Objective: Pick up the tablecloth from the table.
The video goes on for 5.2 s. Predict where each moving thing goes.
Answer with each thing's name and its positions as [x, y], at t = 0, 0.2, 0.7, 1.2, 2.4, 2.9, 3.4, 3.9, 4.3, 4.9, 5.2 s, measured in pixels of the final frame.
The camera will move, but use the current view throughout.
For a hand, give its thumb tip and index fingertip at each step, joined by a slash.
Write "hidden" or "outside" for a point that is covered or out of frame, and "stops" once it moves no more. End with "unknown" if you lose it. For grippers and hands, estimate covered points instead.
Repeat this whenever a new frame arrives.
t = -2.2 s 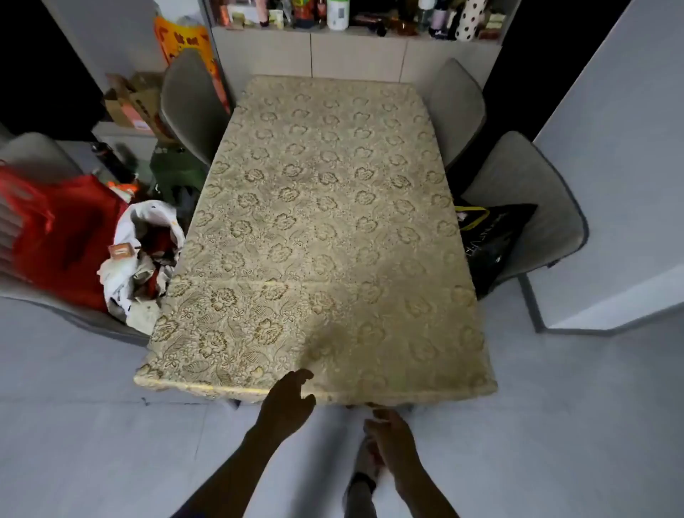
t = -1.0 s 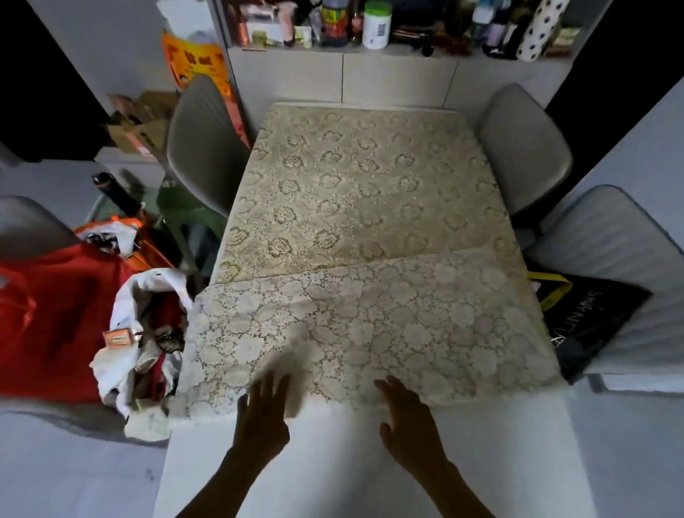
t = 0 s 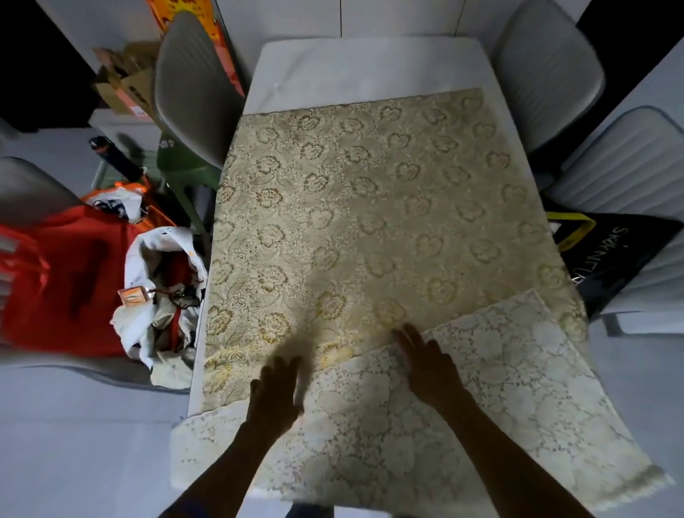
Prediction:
gold and cream lace tablecloth: [374, 304] [374, 304] [373, 277] [377, 274] [368, 278] [407, 274] [412, 268] [379, 266] [378, 261] [371, 254] [374, 263]
left hand: [304, 406]/[296, 357] [304, 404]/[298, 375] [297, 268]/[293, 234] [272, 382]/[233, 355] [311, 354]/[302, 310] [482, 333]/[470, 298] [436, 307]/[432, 297] [338, 295]/[291, 271] [296, 270]/[294, 272] [375, 309]/[360, 278] [406, 345]/[396, 306]
right hand: [417, 364]/[399, 325] [413, 365]/[405, 345] [439, 256]/[453, 224] [372, 471]/[381, 411] [491, 384]/[498, 361] [580, 356]/[584, 359] [588, 339]/[597, 344] [493, 316]/[495, 313] [521, 300]/[527, 299] [525, 315]/[532, 292] [535, 361]/[541, 339]

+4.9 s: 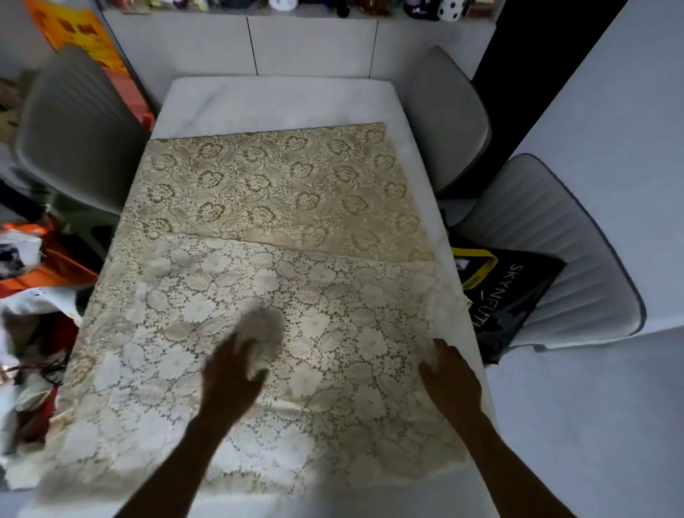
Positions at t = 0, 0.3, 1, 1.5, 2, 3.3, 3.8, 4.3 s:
gold and cream lace tablecloth: [273, 310] [276, 319] [296, 295] [308, 302] [272, 295] [286, 301] [254, 304] [228, 367]
left hand: [274, 373]/[260, 338] [312, 410]/[303, 364] [367, 324]/[385, 281] [314, 242]/[312, 212] [249, 408]/[247, 370] [257, 467]/[266, 409] [73, 481]/[81, 466] outside
right hand: [428, 366]/[437, 340] [441, 415]/[449, 387] [461, 347]/[463, 337] [466, 245]/[470, 232] [360, 394]/[364, 362] [347, 475]/[335, 431] [191, 510]/[195, 458] outside

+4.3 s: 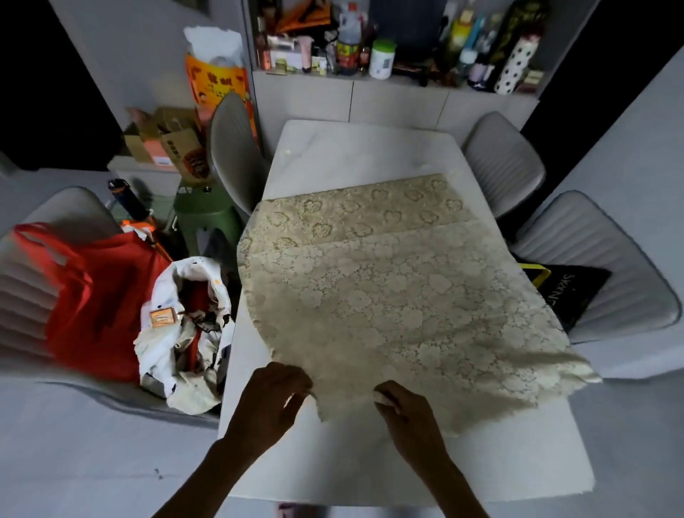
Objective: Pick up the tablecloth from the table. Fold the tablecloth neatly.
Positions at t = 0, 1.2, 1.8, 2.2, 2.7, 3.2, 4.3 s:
gold and cream lace tablecloth: [390, 299] outside outside outside outside outside outside
left hand: [301, 394]/[310, 387] outside unknown

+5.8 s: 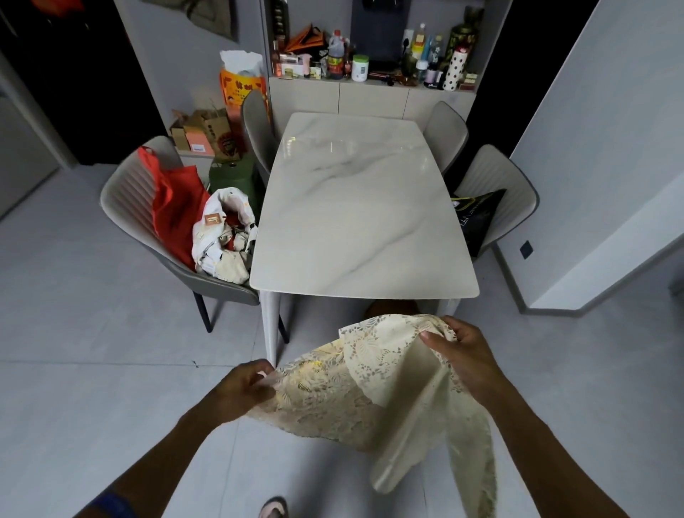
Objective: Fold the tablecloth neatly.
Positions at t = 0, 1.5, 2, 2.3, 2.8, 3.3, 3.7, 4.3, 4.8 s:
gold and cream lace tablecloth: [385, 390] [366, 382] [326, 295] [298, 275] [311, 339] [296, 340] [315, 370] [327, 379] [314, 363]
left hand: [275, 390]/[269, 387] [361, 330]/[363, 333] [314, 199]/[320, 199] [214, 166]/[228, 162] [203, 252]/[211, 250] [293, 268]/[296, 263] [268, 286]/[269, 252] [294, 273]/[302, 279] [330, 286]/[343, 299]
right hand: [420, 333]/[418, 322] [392, 376]/[387, 356] [333, 390]/[333, 369] [378, 365]/[381, 340] [477, 366]/[482, 357] [309, 279]/[315, 292] [308, 278]/[317, 289] [342, 285]/[334, 287] [353, 283]/[352, 291]

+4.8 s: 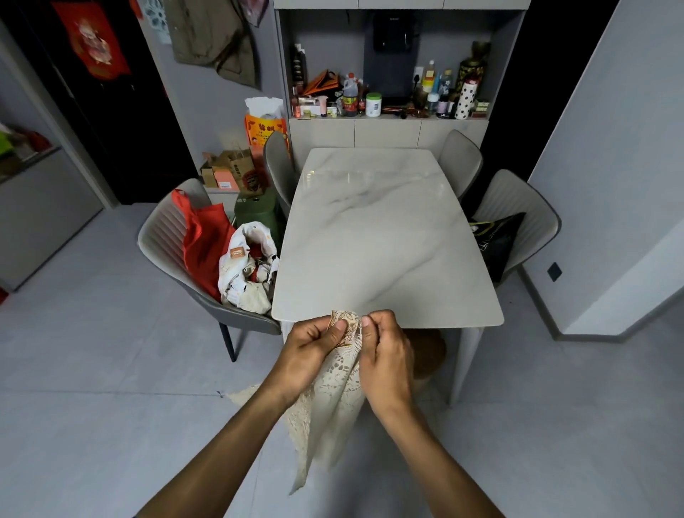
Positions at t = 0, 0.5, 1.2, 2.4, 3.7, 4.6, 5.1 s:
gold and cream lace tablecloth: [331, 401] [341, 410] [351, 370] [335, 363] [404, 417] [362, 377] [408, 406]
left hand: [345, 323]/[358, 335] [333, 325]/[343, 327] [340, 281]/[346, 283] [259, 277]/[249, 284] [326, 436]/[336, 439] [412, 399]/[394, 395] [371, 390]/[368, 394]
right hand: [367, 320]/[367, 326] [349, 323]/[352, 333] [378, 365]/[404, 367] [462, 351]/[450, 342] [450, 351]/[442, 348] [418, 365]/[389, 375] [474, 384]/[472, 411]

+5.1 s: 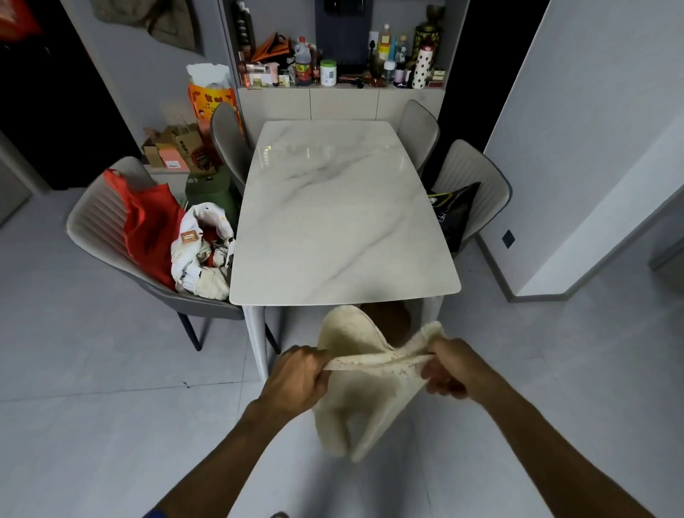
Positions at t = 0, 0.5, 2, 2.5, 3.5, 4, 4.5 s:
gold and cream lace tablecloth: [366, 379] [339, 389] [304, 360] [327, 316] [353, 313] [354, 334] [392, 257]
left hand: [327, 368]/[325, 372] [300, 360]/[308, 359] [222, 312]/[223, 305] [234, 273]/[231, 262] [252, 270]/[258, 266] [273, 286]/[279, 287] [278, 183]/[296, 186]
right hand: [428, 352]/[427, 377] [416, 355]/[422, 359] [401, 291]/[399, 290] [428, 262]/[430, 233] [424, 245]/[410, 252] [445, 251]/[428, 264] [483, 177]/[470, 184]

